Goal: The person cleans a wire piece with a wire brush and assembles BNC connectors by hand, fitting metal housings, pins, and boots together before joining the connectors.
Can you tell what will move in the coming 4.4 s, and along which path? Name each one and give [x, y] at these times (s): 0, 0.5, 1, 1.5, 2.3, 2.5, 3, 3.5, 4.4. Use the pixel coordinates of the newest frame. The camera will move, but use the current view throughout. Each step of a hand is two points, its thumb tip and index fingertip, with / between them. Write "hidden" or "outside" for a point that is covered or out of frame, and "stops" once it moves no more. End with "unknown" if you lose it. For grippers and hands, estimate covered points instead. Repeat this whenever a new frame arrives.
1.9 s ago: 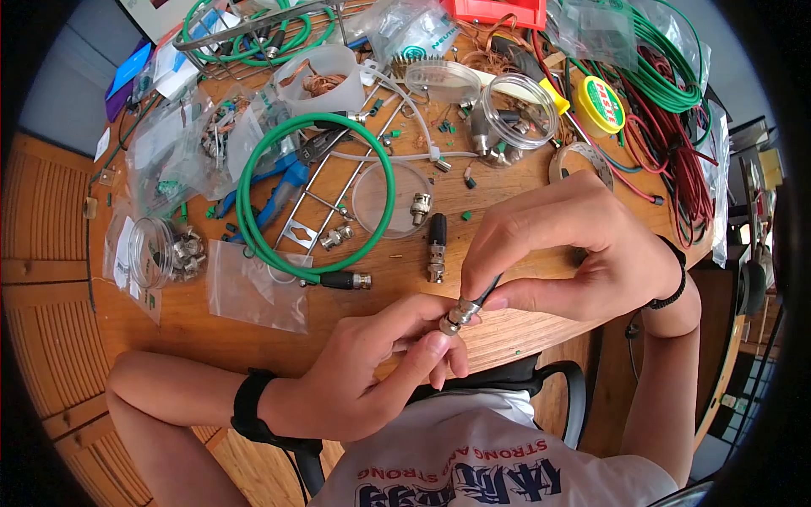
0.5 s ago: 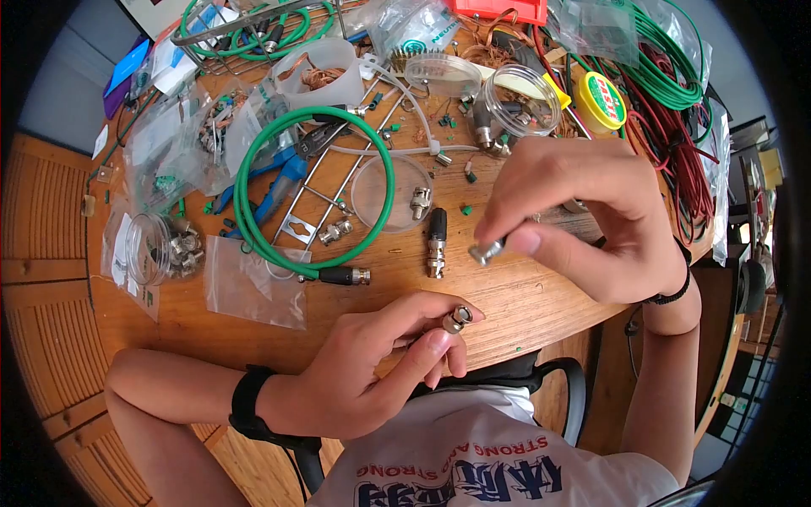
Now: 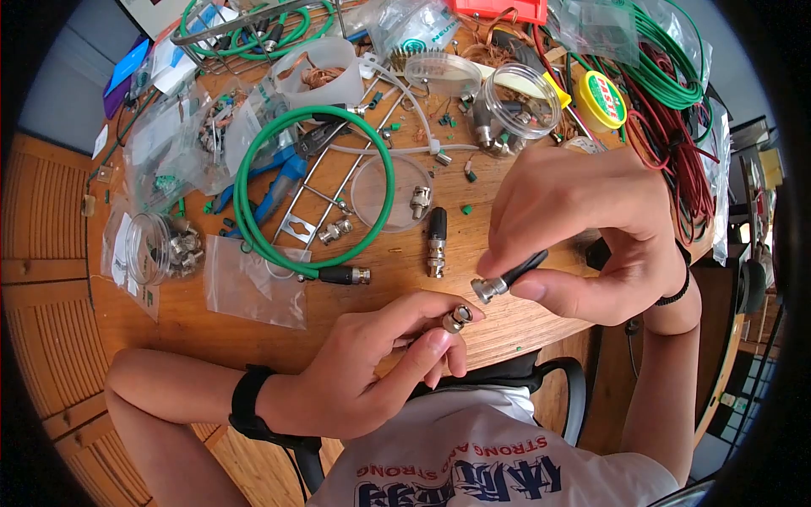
BNC connector with black boot: [507, 278] [492, 281] [487, 293] [497, 233] [508, 235] [509, 220] [521, 178] [511, 168] [505, 210]
short coaxial wire piece with pin: [427, 335] [428, 336] [431, 344] [433, 326] [445, 331] [445, 324] [454, 322] [447, 315] [439, 327]
silver BNC metal housing: [456, 319] [457, 319] [455, 326] [462, 302] [474, 309] [478, 293] [487, 264] [476, 231] [469, 212]
left hand: [440, 334]/[468, 314] [438, 335]/[465, 314] [448, 353]/[465, 307] [440, 338]/[464, 286] [453, 347]/[471, 328] [450, 342]/[469, 327] [450, 341]/[466, 337] [450, 338]/[465, 330] [446, 338]/[427, 365]
right hand: [510, 290]/[501, 270] [502, 293]/[482, 273] [498, 306]/[484, 285] [500, 284]/[469, 281] [487, 324]/[476, 293] [484, 313]/[477, 281] [493, 285]/[494, 247] [494, 248]/[490, 219] [497, 221]/[476, 195]

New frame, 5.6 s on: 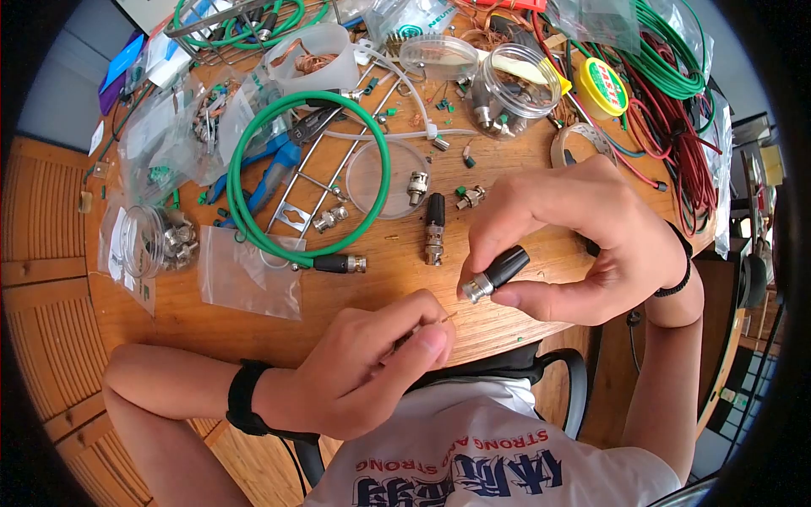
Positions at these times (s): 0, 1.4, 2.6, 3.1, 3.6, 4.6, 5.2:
BNC connector with black boot: [495, 274] [482, 256] [494, 274] [493, 291] [494, 263] [494, 301] [488, 301]
short coaxial wire piece with pin: [442, 322] [437, 311] [454, 328] [455, 332] stops
left hand: [435, 336]/[427, 355] [442, 328]/[462, 314] [459, 361]/[467, 321] [459, 366]/[469, 323] [445, 353]/[456, 335] [462, 368]/[475, 329] [453, 363]/[464, 331]
right hand: [498, 291]/[485, 262] [492, 274]/[482, 255] [504, 270]/[497, 276] [499, 290]/[495, 288] [501, 245]/[501, 267] [503, 294]/[507, 296] [501, 311]/[494, 293]

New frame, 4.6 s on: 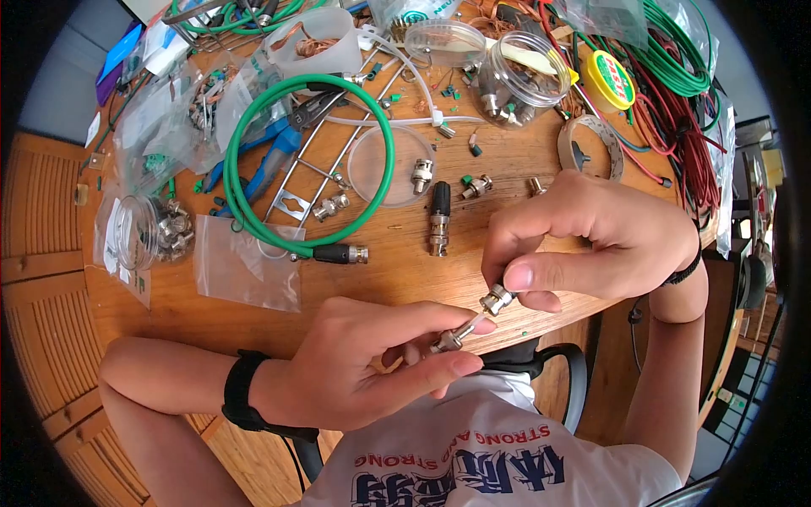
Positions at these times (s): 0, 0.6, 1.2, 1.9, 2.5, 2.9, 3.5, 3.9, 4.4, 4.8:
BNC connector with black boot: [502, 294] [495, 294] [501, 292] [501, 290] [498, 300] [556, 149] [528, 183] [527, 182] [529, 178] [535, 172]
short coaxial wire piece with pin: [457, 335] [455, 329] [455, 329] [461, 325] [461, 320] stops
left hand: [467, 364]/[480, 323] [458, 358]/[468, 324] [455, 352]/[462, 327] [449, 345]/[457, 343] [461, 339]/[458, 342] [453, 332]/[450, 346] [459, 342]/[455, 350] [451, 336]/[445, 349] [452, 334]/[446, 348] [454, 338]/[453, 348]
right hand: [512, 287]/[514, 290] [509, 305]/[501, 286] [512, 311]/[497, 287] [509, 303]/[505, 286] [515, 309]/[502, 288] [562, 172]/[553, 148] [543, 200]/[529, 174] [541, 203]/[529, 177] [542, 191]/[535, 168] [547, 171]/[552, 155]

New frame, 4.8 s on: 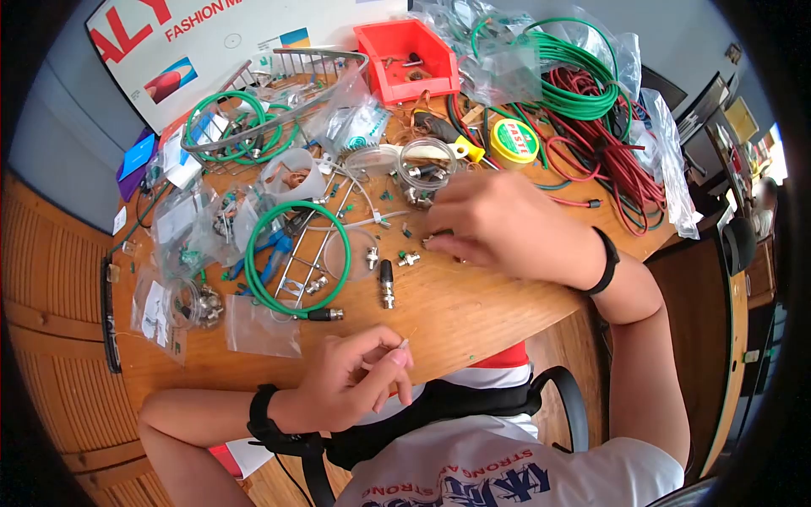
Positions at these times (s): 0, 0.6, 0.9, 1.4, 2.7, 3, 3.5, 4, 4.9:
wire brush with cream handle: [400, 151] [402, 151] [405, 141] [421, 121] [409, 82] [414, 68] [436, 53] [461, 30] [523, 21]
right hand: [446, 235]/[446, 224] [457, 153]/[454, 145] [458, 137]/[454, 130] [473, 95]/[465, 76] [481, 88]/[457, 70] [485, 85]/[458, 63] [498, 76]/[473, 49] [513, 57]/[494, 27] [545, 50]/[541, 14]

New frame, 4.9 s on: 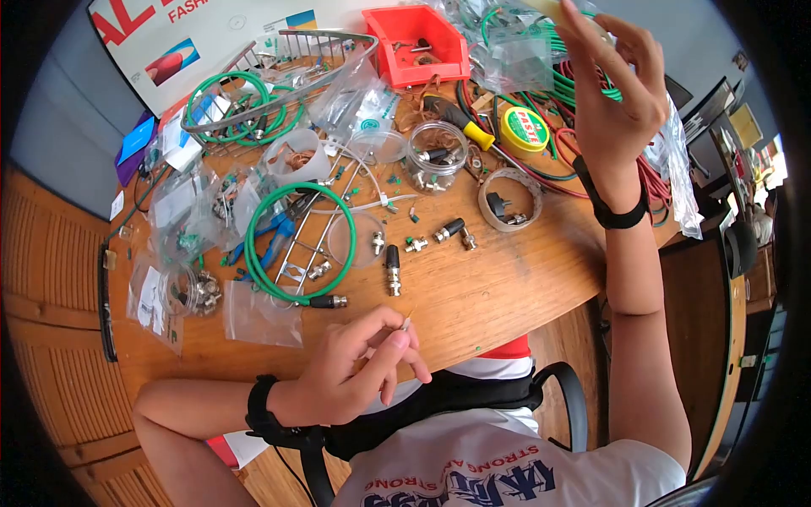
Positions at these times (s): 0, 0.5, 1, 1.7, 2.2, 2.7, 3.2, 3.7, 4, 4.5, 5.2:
short coaxial wire piece with pin: [404, 324] [392, 325] [380, 304] [362, 270] [322, 243] [365, 250] [332, 251] [339, 276] [339, 269] [381, 296] [397, 306]
wire brush with cream handle: [545, 6] [418, 126] [393, 208] [419, 79] [415, 92] [419, 92] [408, 74] [401, 200] [387, 223] [443, 285] [453, 262]
left hand: [402, 336]/[409, 348] [386, 332]/[404, 332] [372, 308]/[392, 309] [358, 280]/[382, 272] [321, 243]/[346, 224] [356, 257]/[367, 263] [337, 264]/[350, 256] [322, 258]/[353, 256] [334, 276]/[370, 276] [376, 307]/[391, 300] [392, 314]/[405, 302]
right hand: [564, 38]/[563, 1] [508, 120]/[482, 85] [476, 199]/[447, 163] [498, 106]/[476, 68] [495, 110]/[471, 76] [496, 111]/[471, 75] [499, 106]/[482, 81] [494, 158]/[474, 169] [466, 200]/[442, 205] [456, 272]/[479, 227] [460, 278]/[479, 204]

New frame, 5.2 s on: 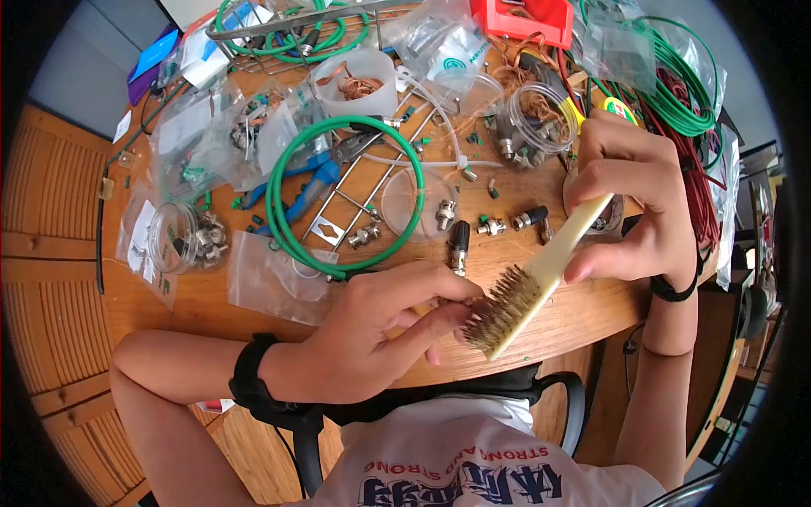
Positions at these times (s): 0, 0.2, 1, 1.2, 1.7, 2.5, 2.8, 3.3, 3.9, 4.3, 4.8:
short coaxial wire piece with pin: [464, 305] [467, 309] [451, 317] [448, 323] [458, 311] [458, 313] [461, 311] [465, 303] [464, 304] [464, 305] [457, 298]
wire brush with cream handle: [549, 269] [546, 263] [556, 255] [551, 245] [559, 227] [560, 231] [558, 230] [562, 219] [556, 223] [553, 223] [560, 203]
left hand: [456, 315]/[473, 300] [449, 319]/[472, 311] [450, 324]/[460, 326] stops
right hand: [555, 292]/[591, 206] [556, 285]/[580, 203] [572, 280]/[581, 197] [569, 270]/[585, 192] [574, 259]/[600, 173] [573, 260]/[605, 170] [571, 258]/[600, 170] [575, 234]/[600, 164] [571, 254]/[596, 168] [567, 237]/[594, 171] [570, 233]/[600, 157]

